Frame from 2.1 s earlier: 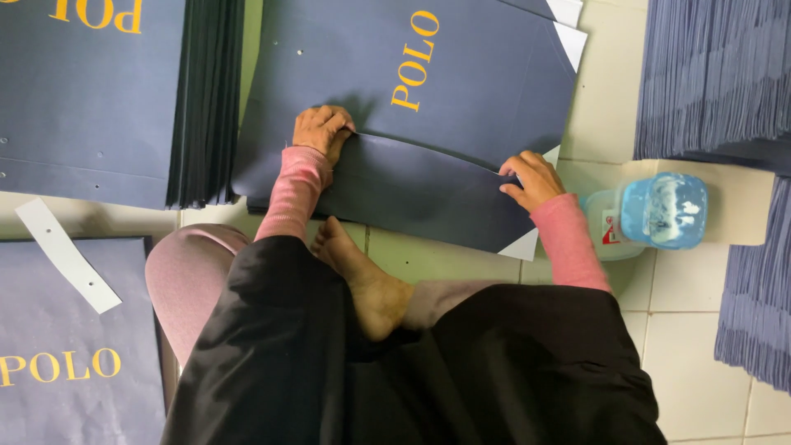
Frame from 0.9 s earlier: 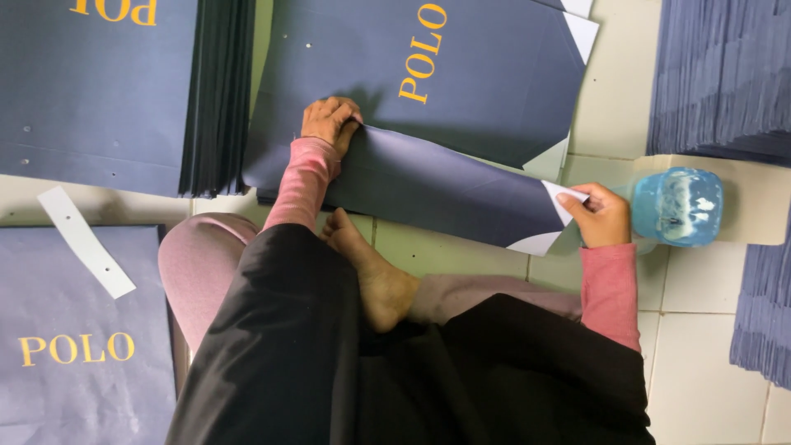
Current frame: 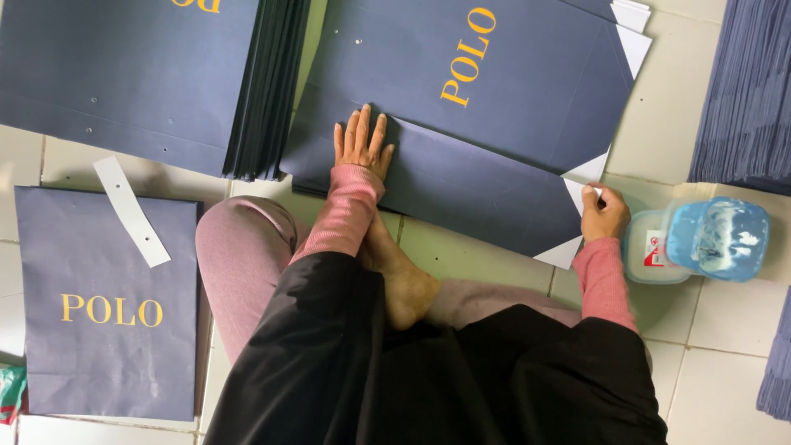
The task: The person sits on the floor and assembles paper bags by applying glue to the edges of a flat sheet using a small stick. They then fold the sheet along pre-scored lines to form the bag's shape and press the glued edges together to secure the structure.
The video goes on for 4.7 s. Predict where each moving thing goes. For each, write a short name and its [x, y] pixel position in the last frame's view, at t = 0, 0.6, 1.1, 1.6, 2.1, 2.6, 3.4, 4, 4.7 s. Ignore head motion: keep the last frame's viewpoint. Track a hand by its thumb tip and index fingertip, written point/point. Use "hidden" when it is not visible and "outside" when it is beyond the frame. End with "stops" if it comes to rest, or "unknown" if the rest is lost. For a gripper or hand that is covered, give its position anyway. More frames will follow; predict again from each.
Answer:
left hand: [393, 147]/[384, 119] [413, 166]/[413, 129] [429, 176]/[423, 135] [428, 178]/[423, 135] [430, 175]/[424, 135] [434, 174]/[422, 127] [444, 174]/[447, 135] [482, 166]/[489, 135] [492, 198]/[506, 166]

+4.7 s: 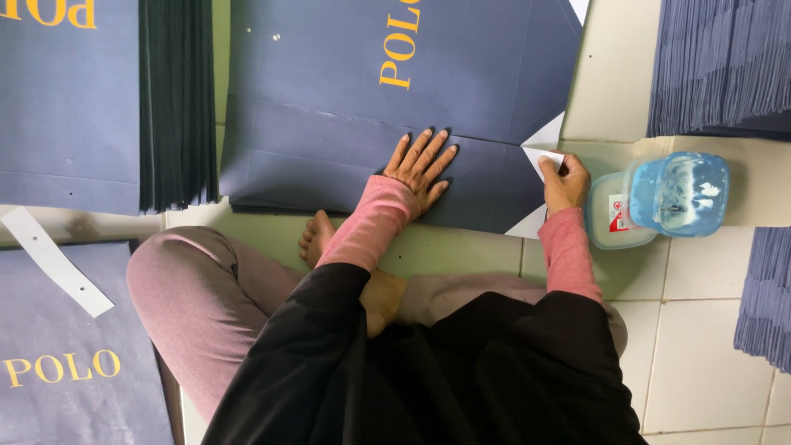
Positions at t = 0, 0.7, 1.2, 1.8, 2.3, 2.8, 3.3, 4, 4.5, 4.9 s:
left hand: [446, 186]/[456, 149] [439, 144]/[441, 130] [427, 138]/[415, 126] [422, 130]/[414, 127] [425, 132]/[432, 130] [438, 147]/[441, 130] [468, 173]/[477, 142] [468, 175]/[476, 141] [466, 176]/[475, 140] [412, 169]/[406, 129]
right hand: [540, 157]/[546, 155] [554, 160]/[562, 157] [566, 155]/[573, 156] [548, 148]/[555, 145] [545, 150]/[552, 147] [543, 149]/[550, 144] [544, 149]/[551, 144] [547, 149]/[553, 148] stops

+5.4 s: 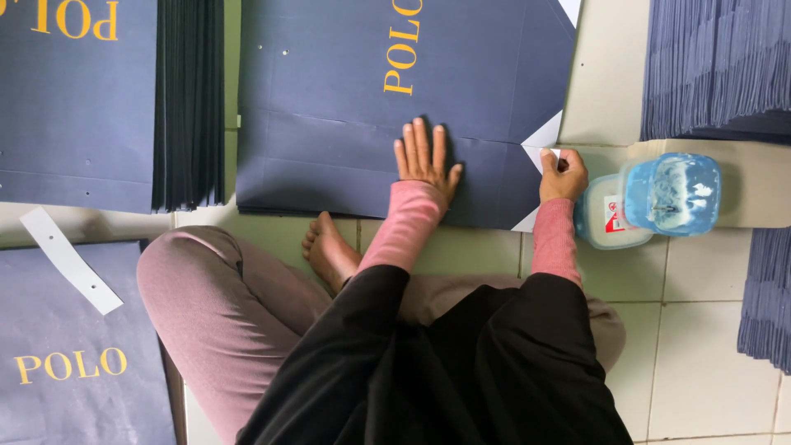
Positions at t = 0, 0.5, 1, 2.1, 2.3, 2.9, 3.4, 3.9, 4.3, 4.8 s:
left hand: [461, 167]/[439, 127] [358, 134]/[327, 101] [469, 173]/[453, 133] [502, 182]/[511, 148] [504, 181]/[513, 147] [452, 159]/[454, 124] [347, 140]/[334, 110] [301, 139]/[279, 108] [316, 148]/[289, 110] [315, 145]/[286, 107]
right hand: [547, 152]/[553, 156] [539, 154]/[548, 158] [538, 154]/[548, 158] [539, 155]/[548, 161] [542, 155]/[558, 154] [506, 155]/[552, 135] [379, 153]/[402, 117] [519, 139]/[542, 118] [352, 111]/[361, 78] [499, 121]/[519, 97]

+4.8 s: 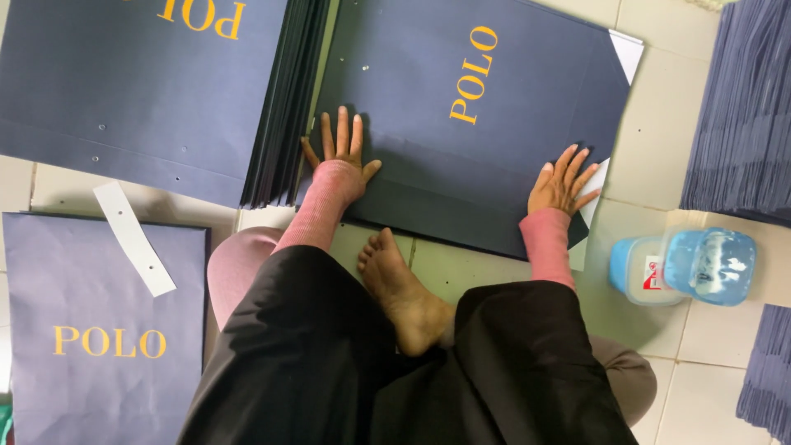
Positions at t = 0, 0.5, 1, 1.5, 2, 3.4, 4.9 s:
navy POLO paper bag sheet: [470, 126] [468, 127] [466, 128] [464, 130] [462, 129] [460, 129] [584, 213]
left hand: [377, 161]/[356, 120] [372, 174]/[360, 120] [371, 168]/[358, 125] [337, 183]/[333, 136] [348, 190]/[336, 134] [339, 166]/[332, 131] [284, 189]/[234, 119]
right hand: [549, 166]/[572, 147] [378, 125]/[391, 94] [577, 182]/[602, 166] [346, 154]/[357, 122] [393, 164]/[411, 134] [344, 157]/[349, 120] outside

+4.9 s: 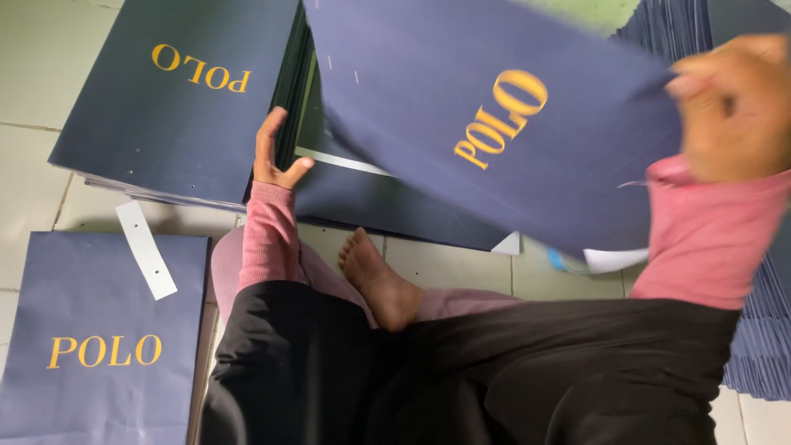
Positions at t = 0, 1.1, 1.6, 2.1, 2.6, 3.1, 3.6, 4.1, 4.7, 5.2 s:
navy POLO paper bag sheet: [501, 130] [414, 157] [424, 163] [423, 157] [472, 97] [469, 146] [455, 168] [444, 151] [444, 161] [446, 175]
left hand: [311, 159]/[279, 115] [326, 150]/[305, 125] [317, 146]/[306, 136] [292, 128]/[293, 130] [249, 41]/[250, 55] [245, 9]/[243, 21] outside/[289, 3] [256, 13]/[264, 15] [463, 140]/[472, 110] [471, 134]/[465, 132]
right hand: [681, 78]/[677, 73] [494, 221]/[521, 224] [505, 221]/[526, 222] [536, 211]/[546, 210] [627, 198]/[623, 203] [678, 199]/[690, 186] [588, 184]/[613, 153] [472, 160]/[495, 126] [454, 138]/[485, 134] [551, 158]/[565, 162]

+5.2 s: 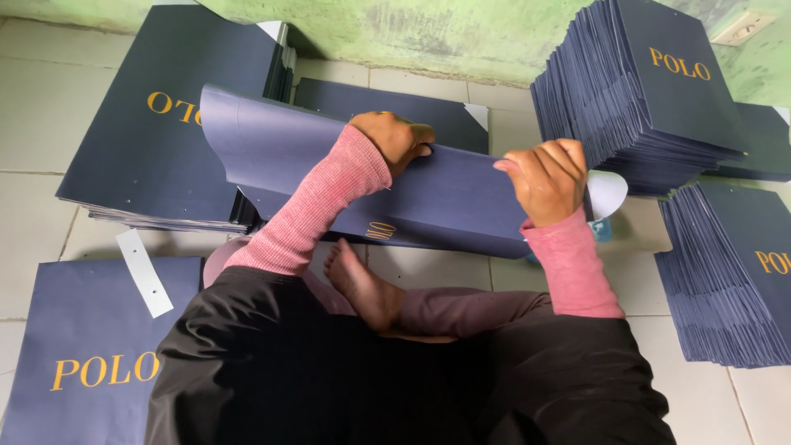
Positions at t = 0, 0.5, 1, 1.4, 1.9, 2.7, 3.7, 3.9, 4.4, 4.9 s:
navy POLO paper bag sheet: [408, 188] [405, 189] [411, 195] [417, 195] [467, 172] [442, 122] [397, 190] [393, 191] [385, 187] [384, 185]
left hand: [426, 149]/[422, 148] [415, 141]/[409, 139] [427, 145]/[433, 144] [381, 112]/[389, 119] [110, 74]/[125, 60] [421, 197]/[423, 156] [414, 235]/[405, 215] [411, 223]/[402, 201] [407, 143]/[395, 124] [403, 138]/[392, 120]
right hand: [496, 161]/[511, 165] [633, 175]/[614, 185] [461, 154]/[486, 168] [480, 150]/[487, 167] [574, 126]/[555, 129] [442, 198]/[458, 206] [402, 250]/[407, 261] [387, 263]/[387, 270] [387, 262]/[386, 274] [395, 250]/[385, 274]

